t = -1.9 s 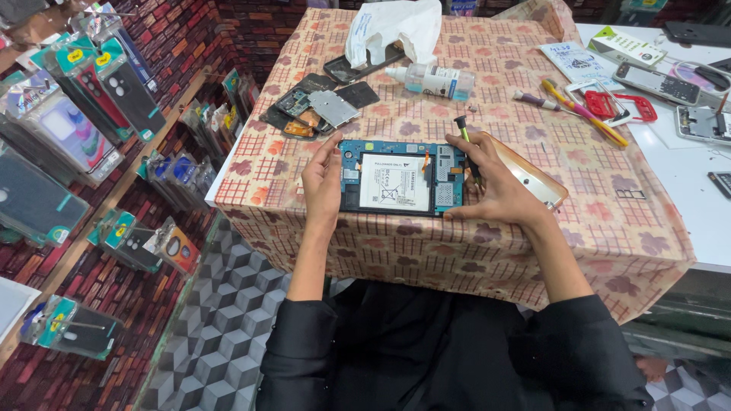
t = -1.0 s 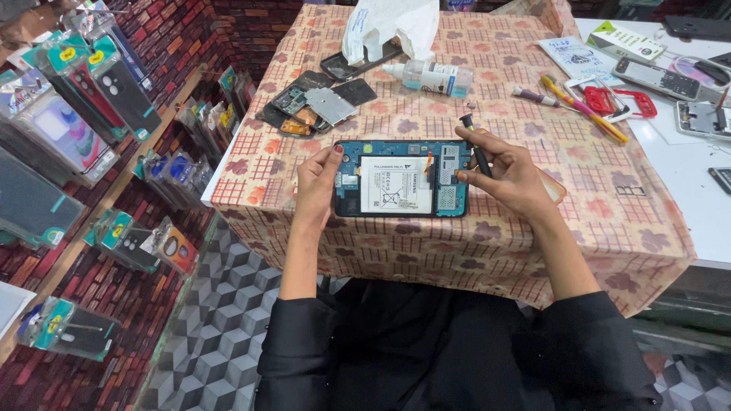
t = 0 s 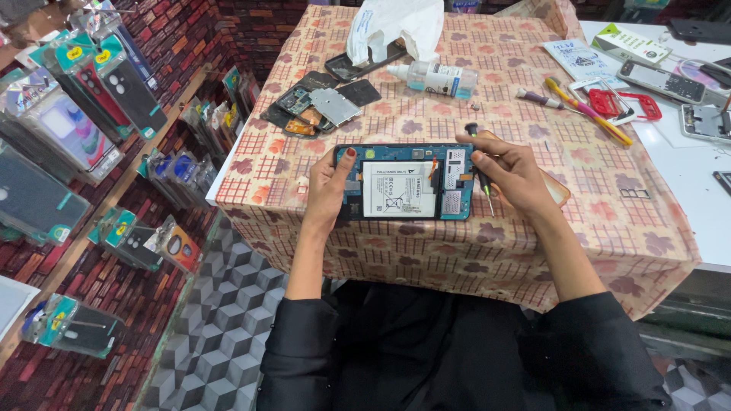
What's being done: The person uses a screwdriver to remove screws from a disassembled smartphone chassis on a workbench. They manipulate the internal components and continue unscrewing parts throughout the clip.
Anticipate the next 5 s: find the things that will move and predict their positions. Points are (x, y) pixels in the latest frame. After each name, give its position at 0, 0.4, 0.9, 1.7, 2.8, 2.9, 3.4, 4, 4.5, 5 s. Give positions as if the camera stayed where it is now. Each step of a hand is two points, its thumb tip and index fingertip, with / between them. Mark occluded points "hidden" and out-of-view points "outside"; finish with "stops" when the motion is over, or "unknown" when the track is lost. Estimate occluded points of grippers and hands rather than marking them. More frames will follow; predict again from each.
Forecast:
black and green precision screwdriver: (482, 170) (487, 171) (476, 168) (479, 164) (545, 138) (549, 137) (540, 147) (544, 145) (515, 109) (511, 115)
left hand: (349, 153)/(362, 155) (350, 153)/(362, 156) (376, 169)/(370, 162) (348, 148)/(360, 154) (357, 149)/(365, 148) stops
right hand: (475, 157)/(464, 140) (475, 160)/(470, 151) (458, 184)/(457, 150) (460, 182)/(460, 141) (541, 143)/(589, 108) (544, 142)/(597, 112) (535, 150)/(571, 115) (542, 147)/(586, 118) (511, 114)/(561, 84) (506, 117)/(553, 93)

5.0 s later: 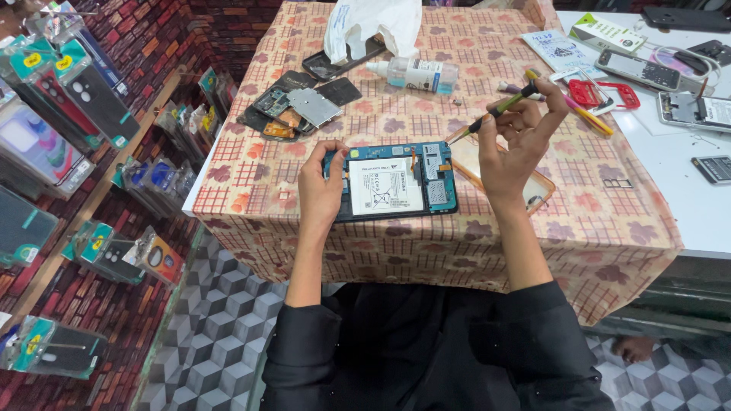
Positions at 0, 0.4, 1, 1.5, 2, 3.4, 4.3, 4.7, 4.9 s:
black and green precision screwdriver: (493, 113) (490, 115) (488, 114) (486, 115) (484, 117) (463, 123) (458, 126) (452, 128) (450, 130)
left hand: (342, 151)/(344, 153) (343, 151)/(344, 153) (343, 150)/(345, 153) (342, 152)/(344, 152) (341, 151)/(343, 152) (338, 161)/(326, 154) (423, 167)/(423, 161) (425, 167)/(428, 158) (426, 168)/(431, 151)
right hand: (489, 115)/(534, 90) (483, 117)/(531, 91) (484, 117)/(531, 90) (483, 116)/(529, 91) (481, 118)/(523, 94) (456, 127)/(489, 97) (448, 129)/(478, 94) (445, 133)/(468, 95) (445, 133)/(465, 95)

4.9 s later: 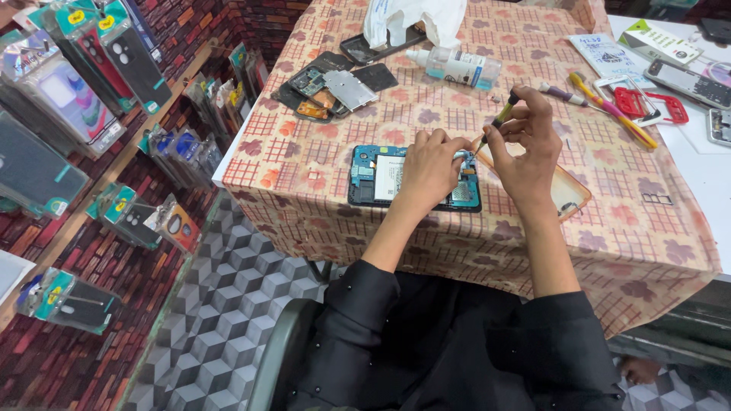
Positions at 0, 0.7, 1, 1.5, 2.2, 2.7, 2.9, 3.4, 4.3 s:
black and green precision screwdriver: (495, 124) (495, 125) (497, 125) (505, 122) stops
right hand: (487, 128)/(517, 90) (488, 129)/(519, 91) (489, 126)/(525, 89) (495, 124)/(539, 86) (507, 122)/(550, 91) stops

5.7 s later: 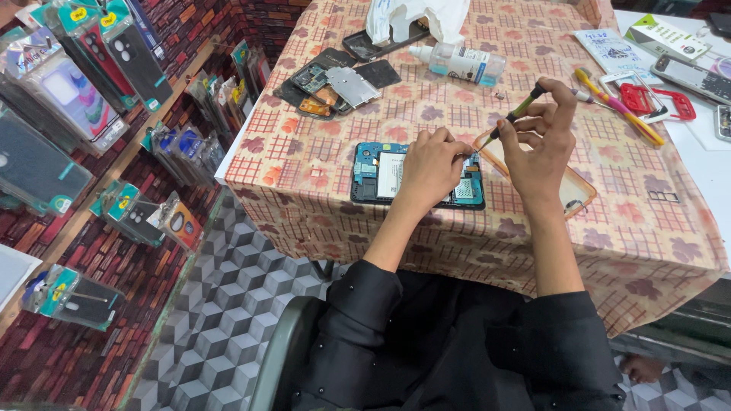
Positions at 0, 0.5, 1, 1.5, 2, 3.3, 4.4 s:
black and green precision screwdriver: (509, 119) (503, 120) (495, 118) (516, 120) (560, 133) (541, 138) (519, 146)
left hand: (460, 159)/(469, 152) (459, 159)/(469, 152) (459, 159)/(468, 151) (468, 166)/(470, 153) (470, 172)/(473, 158) (466, 196)/(482, 154) (464, 194)/(476, 178)
right hand: (501, 122)/(544, 84) (487, 120)/(532, 84) (491, 134)/(518, 86) (493, 131)/(551, 90) (543, 143)/(612, 106) (525, 148)/(594, 104) (500, 160)/(552, 105)

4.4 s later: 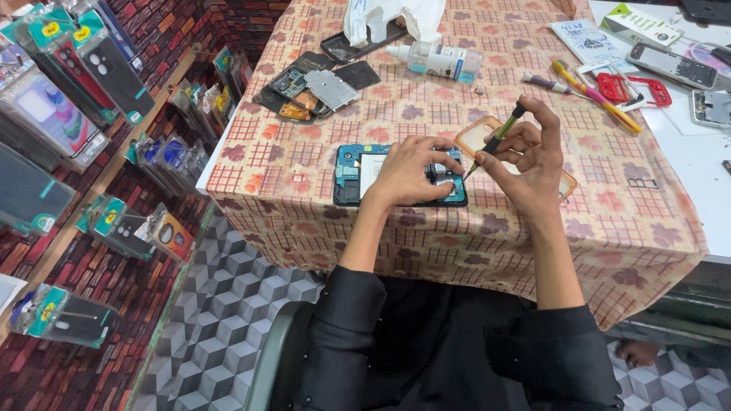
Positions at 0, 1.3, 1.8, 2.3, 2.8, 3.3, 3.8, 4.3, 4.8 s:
black and green precision screwdriver: (496, 142) (490, 146) (488, 148) (491, 153) (493, 152) (490, 151) (490, 152) (490, 154) (484, 151)
right hand: (479, 157)/(525, 100) (476, 161)/(515, 105) (474, 164)/(511, 112) (466, 167)/(511, 120) (470, 161)/(517, 120) (466, 166)/(512, 116) (465, 165)/(510, 114) (478, 154)/(514, 116) (473, 157)/(506, 116)

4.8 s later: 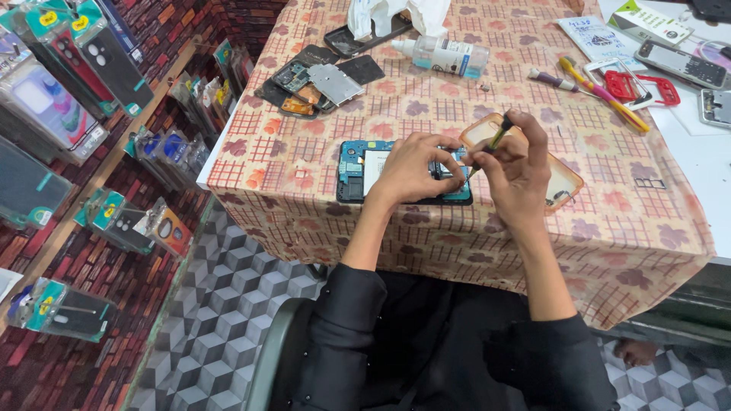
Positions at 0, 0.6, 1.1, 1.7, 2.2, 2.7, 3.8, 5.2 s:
black and green precision screwdriver: (490, 147) (483, 144) (488, 152) (506, 143) (575, 136) (558, 141) stops
left hand: (457, 187)/(456, 177) (455, 187)/(456, 180) (456, 188)/(457, 179) (439, 150)/(437, 144) (370, 212)/(352, 177) (367, 222)/(358, 188) (357, 222)/(358, 193) (359, 221)/(359, 193)
right hand: (479, 154)/(513, 112) (473, 149)/(503, 110) (486, 165)/(517, 117) (482, 156)/(543, 110) (553, 153)/(637, 121) (536, 156)/(601, 121) stops

